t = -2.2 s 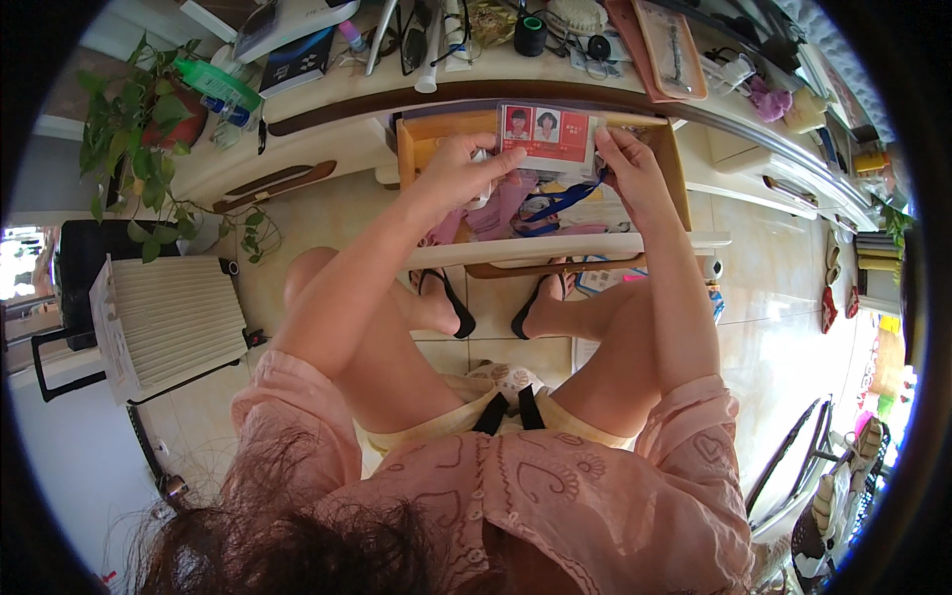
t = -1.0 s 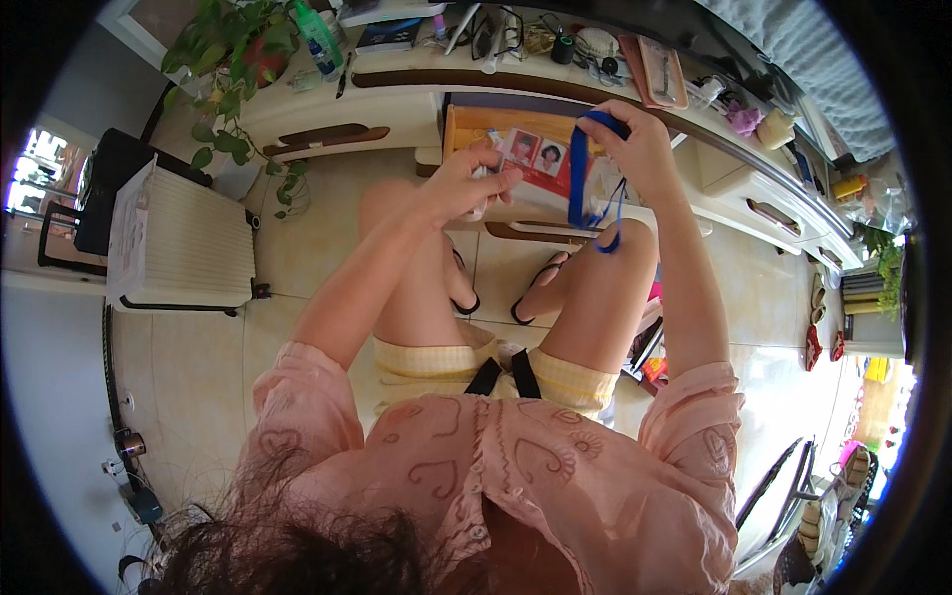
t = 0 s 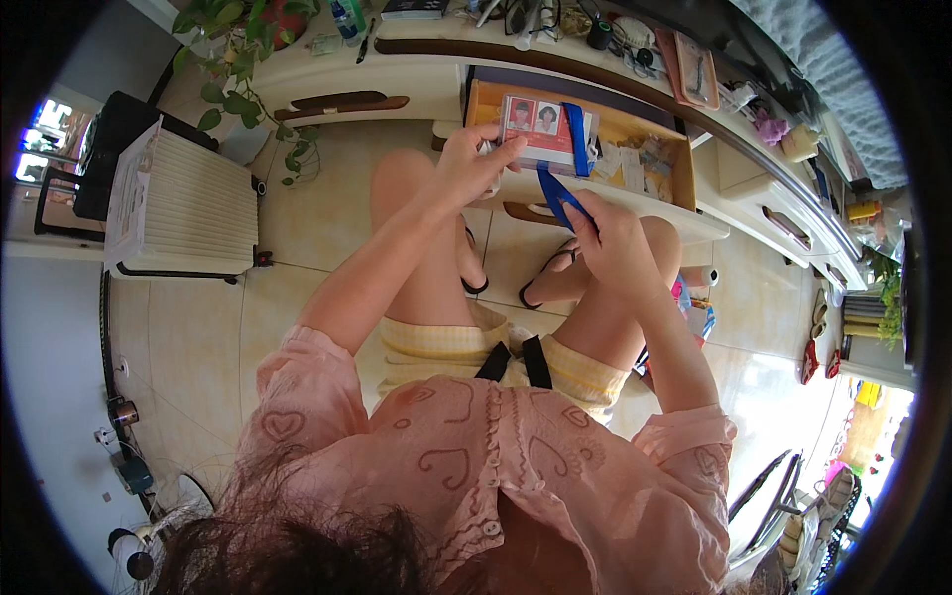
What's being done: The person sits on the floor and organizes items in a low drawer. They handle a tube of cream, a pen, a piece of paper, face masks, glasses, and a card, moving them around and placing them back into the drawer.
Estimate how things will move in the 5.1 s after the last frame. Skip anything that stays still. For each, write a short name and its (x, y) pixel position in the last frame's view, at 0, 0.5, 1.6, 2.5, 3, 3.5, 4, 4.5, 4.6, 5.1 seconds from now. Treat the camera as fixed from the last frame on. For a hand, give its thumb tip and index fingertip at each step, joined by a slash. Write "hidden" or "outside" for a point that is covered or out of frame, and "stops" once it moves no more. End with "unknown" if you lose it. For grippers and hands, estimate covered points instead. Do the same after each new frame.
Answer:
red photo ID card in holder with blue lanyard: (547, 131) (539, 126) (558, 153) (563, 162) stops
crumpled white tissue: (488, 174) (479, 172) (486, 195) stops
left hand: (522, 143)/(522, 152) (514, 136)/(509, 151) (518, 144)/(529, 160) (524, 144)/(532, 167) stops
right hand: (573, 212)/(573, 211) (567, 229)/(572, 228) (629, 178)/(626, 165) (615, 181)/(602, 188) (615, 185)/(599, 189) (617, 182)/(601, 187) stops

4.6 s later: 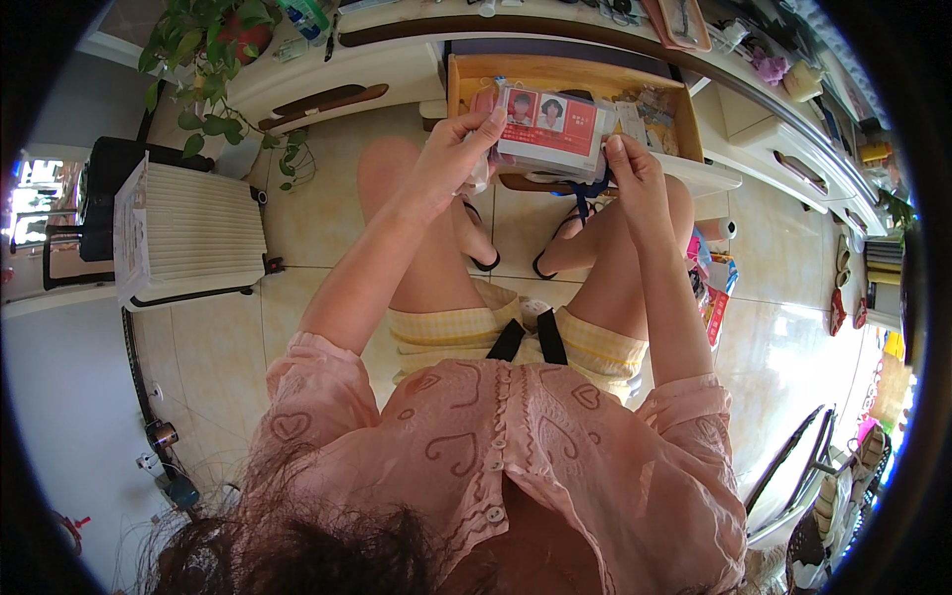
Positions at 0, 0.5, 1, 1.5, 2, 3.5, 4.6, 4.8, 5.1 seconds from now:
red photo ID card in holder with blue lanyard: (550, 128) (552, 127) (554, 128) (553, 128) (554, 129) (551, 133) (547, 126) (544, 87) (548, 58)
crumpled white tissue: (476, 177) (475, 176) (478, 176) (478, 176) (476, 178) (482, 183) (484, 179) (488, 145) (493, 111)
left hand: (501, 114)/(513, 140) (500, 111)/(514, 137) (501, 112)/(515, 137) (500, 111)/(515, 139) (512, 122)/(515, 142) (522, 142)/(519, 157) (520, 140)/(520, 146) (524, 101)/(522, 114) (527, 77)/(524, 92)
right hand: (614, 138)/(595, 147) (615, 138)/(599, 145) (616, 137)/(599, 143) (615, 138)/(597, 146) (615, 136)/(597, 143) (560, 170)/(557, 182) (579, 150)/(570, 151) (595, 135)/(581, 121) (607, 94)/(593, 98)

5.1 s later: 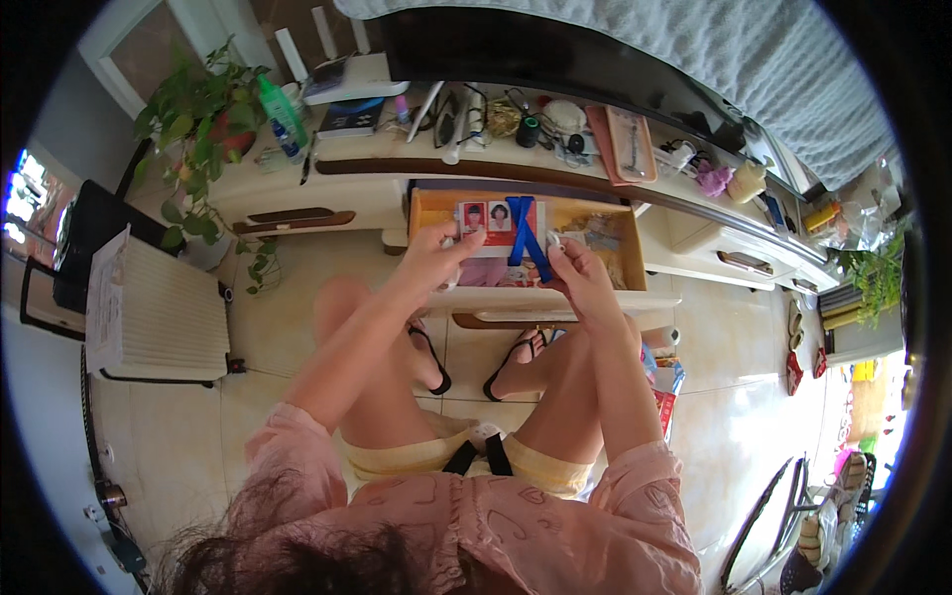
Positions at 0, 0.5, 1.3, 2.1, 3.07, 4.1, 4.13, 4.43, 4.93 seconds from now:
red photo ID card in holder with blue lanyard: (501, 228) (607, 133) (580, 114) (578, 127) stops
pink printed paper slip: (483, 272) (483, 272) (483, 272) (483, 272) (483, 272) (521, 222) (520, 223) (522, 208) (524, 212)
crumpled white tissue: (449, 265) (483, 211) (499, 232) (496, 230) (462, 219) (483, 206) (485, 207) (464, 195) (475, 199)
left hand: (482, 233)/(479, 245) (517, 181)/(517, 196) (530, 214)/(529, 226) (528, 208)/(525, 217) (490, 195)/(486, 201) (504, 208)/(492, 202) (506, 209)/(494, 203) (494, 194)/(489, 197) (508, 200)/(493, 190)
right hand: (554, 246)/(541, 247) (639, 177)/(631, 178) (621, 145)/(618, 142) (619, 159)/(615, 150) (515, 284)/(499, 263) (531, 213)/(564, 191) (529, 212)/(563, 189) (553, 203)/(557, 191) (562, 198)/(556, 193)

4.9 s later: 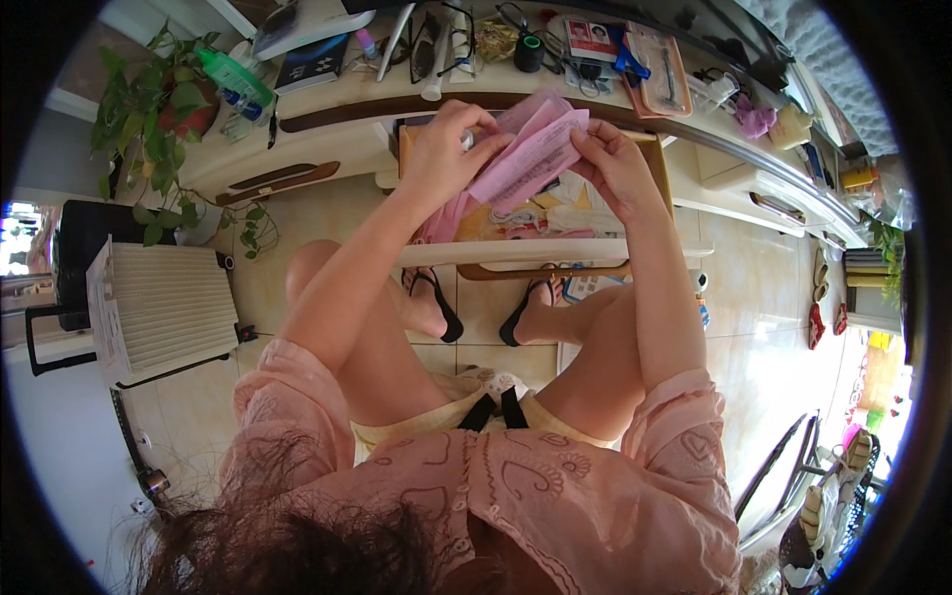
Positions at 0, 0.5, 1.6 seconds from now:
pink printed paper slip: (530, 152) (534, 141) (545, 168)
crumpled white tissue: (467, 140) (437, 166) (460, 191)
left hand: (509, 139)/(489, 126) (485, 122)/(483, 118) (501, 142)/(504, 154)
right hand: (576, 133)/(568, 126) (608, 125)/(603, 123) (588, 136)/(591, 126)

